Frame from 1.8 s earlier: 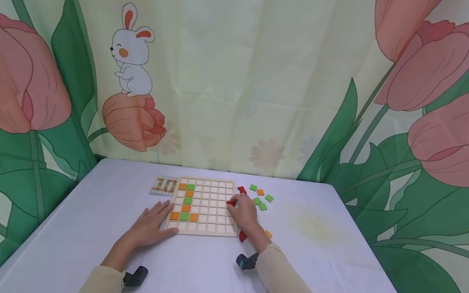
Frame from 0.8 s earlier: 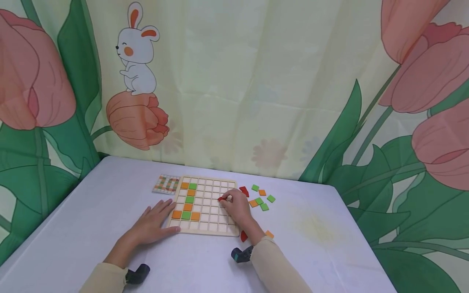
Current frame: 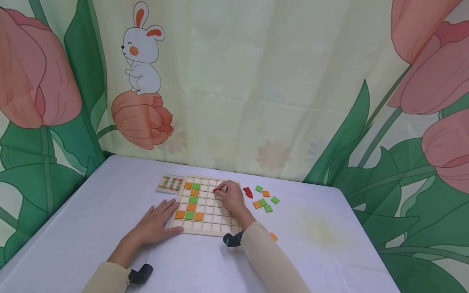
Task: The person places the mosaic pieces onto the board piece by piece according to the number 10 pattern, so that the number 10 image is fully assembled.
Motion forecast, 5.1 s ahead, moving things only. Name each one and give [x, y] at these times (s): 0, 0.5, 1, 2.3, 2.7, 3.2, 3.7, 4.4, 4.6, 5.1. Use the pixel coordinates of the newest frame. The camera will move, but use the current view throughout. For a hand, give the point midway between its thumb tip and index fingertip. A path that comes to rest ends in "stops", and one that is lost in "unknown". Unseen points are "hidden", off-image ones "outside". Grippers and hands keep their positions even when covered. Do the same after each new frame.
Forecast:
orange square tile: [257, 205] [257, 205] [257, 205] hidden hidden hidden [257, 204] [255, 204] [253, 204] [244, 201]
right hand: [218, 192] [215, 191] [214, 190] [231, 194] [239, 197] [249, 201] [256, 205] [256, 205] [254, 204] [244, 201]

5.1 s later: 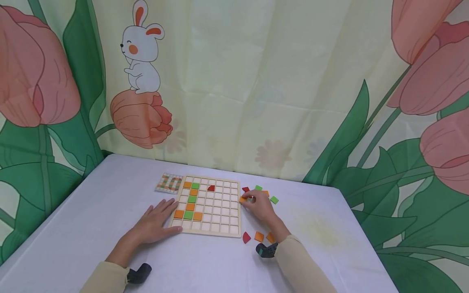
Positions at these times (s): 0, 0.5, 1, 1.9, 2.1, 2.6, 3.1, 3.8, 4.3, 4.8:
orange square tile: [243, 200] [234, 199] [227, 195] [220, 191] stops
right hand: [243, 201] [235, 200] [229, 197] [222, 192] [222, 192] [221, 191] [232, 192] [249, 195] [249, 195] [243, 194]

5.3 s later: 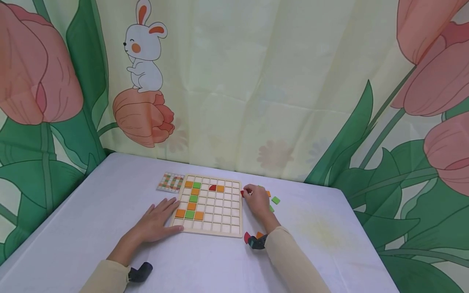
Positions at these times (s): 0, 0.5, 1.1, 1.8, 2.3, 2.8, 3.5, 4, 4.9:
red quarter-circle tile: [243, 193] [236, 191] [231, 192] stops
green square tile: [272, 209] [272, 209] [272, 209] [272, 209] [272, 209] [272, 209] [271, 208] [270, 208] [263, 206]
right hand: [245, 191] [238, 189] [235, 190] [230, 193] [229, 191] [239, 192] [255, 199] [267, 206] [264, 207]

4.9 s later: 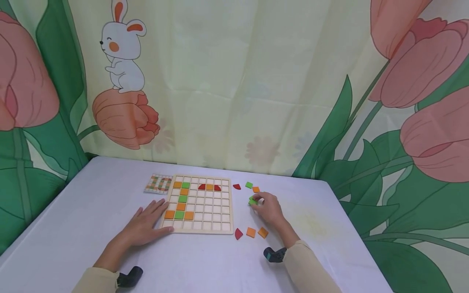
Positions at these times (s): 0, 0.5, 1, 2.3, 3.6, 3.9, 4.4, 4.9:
green square tile: [252, 202] [237, 199] [223, 196] [217, 195] stops
green square tile: [254, 199] [254, 199] [254, 199] [254, 199] [254, 199] [251, 199] [239, 196] [224, 195]
right hand: [254, 203] [239, 199] [225, 197] [228, 196] [256, 200] [253, 200] [241, 198] [227, 195]

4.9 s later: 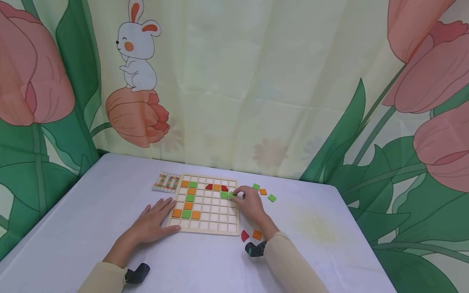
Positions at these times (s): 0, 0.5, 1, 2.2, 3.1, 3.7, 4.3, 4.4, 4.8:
green square tile: [232, 196] [220, 195] [212, 195] [208, 193] stops
orange square tile: [263, 192] [263, 192] [263, 192] [263, 192] [263, 192] [262, 192] [259, 195] [257, 196] [247, 197]
right hand: [234, 197] [223, 196] [215, 198] [213, 196] [245, 196] [260, 195] [260, 197] [258, 197] [249, 198]

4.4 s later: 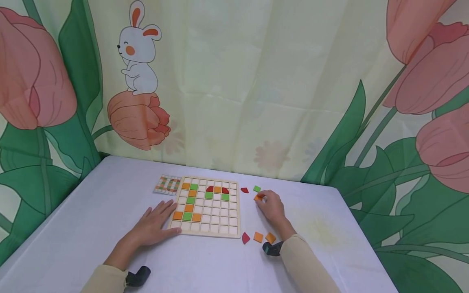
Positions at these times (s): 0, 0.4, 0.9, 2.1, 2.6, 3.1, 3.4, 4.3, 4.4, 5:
orange square tile: [258, 198] [248, 199] [234, 202] [224, 204] stops
orange square tile: [258, 237] [258, 237] [258, 237] [258, 237] [258, 237] [258, 237] [258, 237] [257, 236] [257, 235] [252, 225]
right hand: [259, 199] [249, 200] [236, 204] [225, 208] [233, 209] [248, 214] [254, 220] [258, 237] [258, 236] [253, 226]

